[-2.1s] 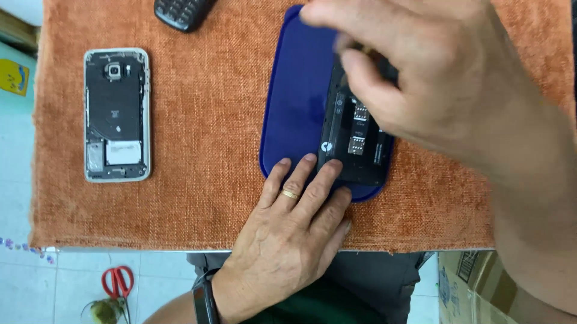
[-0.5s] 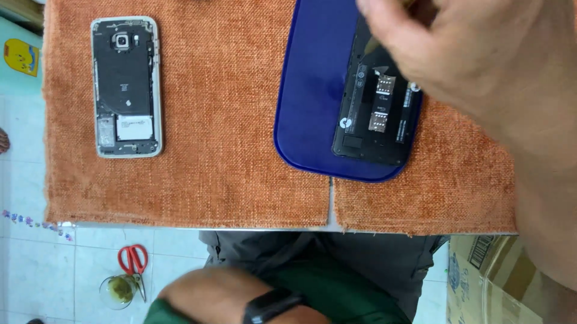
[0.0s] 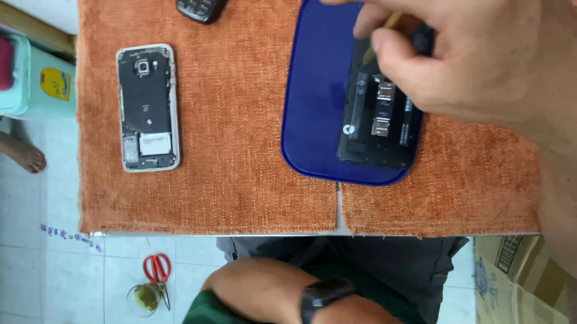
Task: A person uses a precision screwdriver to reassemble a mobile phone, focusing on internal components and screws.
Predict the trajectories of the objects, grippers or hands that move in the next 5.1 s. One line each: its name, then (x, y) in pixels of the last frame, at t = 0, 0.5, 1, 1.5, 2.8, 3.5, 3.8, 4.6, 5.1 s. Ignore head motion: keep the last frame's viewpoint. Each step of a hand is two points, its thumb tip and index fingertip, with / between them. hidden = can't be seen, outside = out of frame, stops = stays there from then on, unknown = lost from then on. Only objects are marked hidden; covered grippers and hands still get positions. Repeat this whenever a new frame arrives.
gold precision screwdriver: (389, 24) (387, 15) (384, 36) (378, 32) hidden (380, 30) (383, 29) (378, 32) (378, 35)
right hand: (387, 22)/(368, 26) outside/(385, 22) (363, 15)/outside (369, 32)/outside (345, 17)/outside (346, 13)/outside (349, 13)/outside (369, 5)/outside (374, 15)/outside

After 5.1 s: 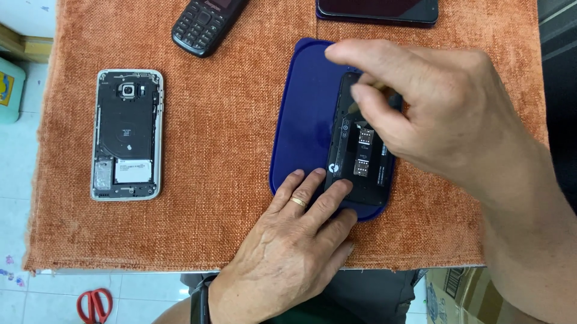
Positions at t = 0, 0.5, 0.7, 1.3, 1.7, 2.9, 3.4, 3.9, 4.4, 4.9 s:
gold precision screwdriver: (375, 91) (383, 86) (459, 32) (430, 52) (412, 48) (451, 70) (449, 77) (448, 77) (446, 78) (443, 78)
right hand: (372, 73)/(335, 52) (355, 74)/(348, 44) outside (419, 20)/outside (405, 22)/outside (462, 56)/(472, 20) (455, 57)/(461, 32) (454, 60)/(449, 42) (456, 58)/(454, 37) (453, 61)/(453, 36)

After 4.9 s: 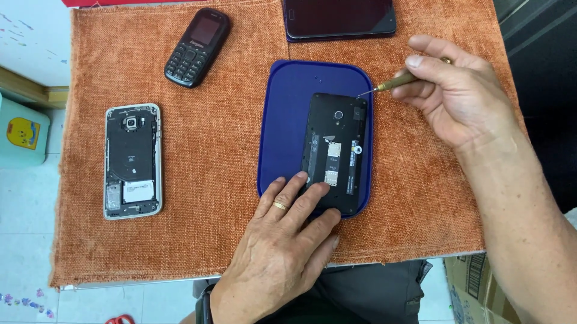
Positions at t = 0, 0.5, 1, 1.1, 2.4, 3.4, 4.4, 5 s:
gold precision screwdriver: (406, 78) (398, 91) (398, 91) (404, 85) (404, 84) (408, 83) stops
left hand: (337, 240)/(338, 214) (333, 228)/(322, 192) (326, 219)/(306, 186) (325, 217)/(306, 185) (327, 223)/(308, 188) stops
right hand: (409, 62)/(409, 41) (402, 73)/(401, 76) (405, 70)/(406, 71) (405, 69)/(413, 56) (402, 75)/(415, 37) (409, 79)/(420, 35) stops

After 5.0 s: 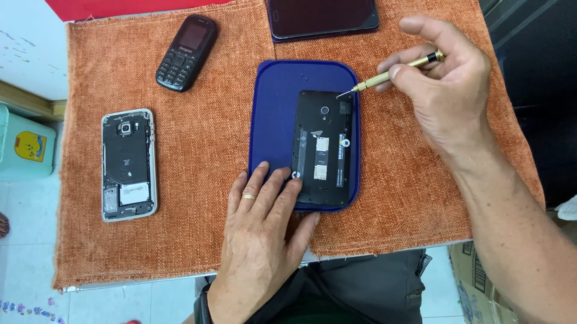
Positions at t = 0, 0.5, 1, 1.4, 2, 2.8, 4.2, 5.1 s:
right hand: (391, 71)/(397, 24) (391, 70)/(397, 25) (389, 70)/(395, 26) (396, 75)/(395, 34) (397, 73)/(394, 34) (393, 65)/(398, 29) (393, 57)/(400, 26) (393, 59)/(399, 37)

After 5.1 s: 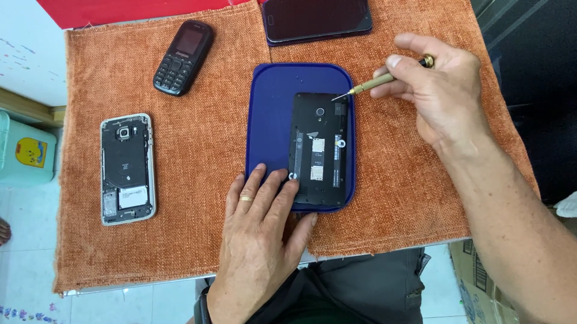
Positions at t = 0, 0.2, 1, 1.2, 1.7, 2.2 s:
gold precision screwdriver: (385, 78) (384, 78) (384, 76) (384, 76) (369, 76) hidden
right hand: (386, 59)/(392, 38) (384, 60)/(393, 34) (387, 57)/(394, 25) (386, 55)/(393, 20) (368, 55)/(363, 20) (327, 52)/(290, 32)

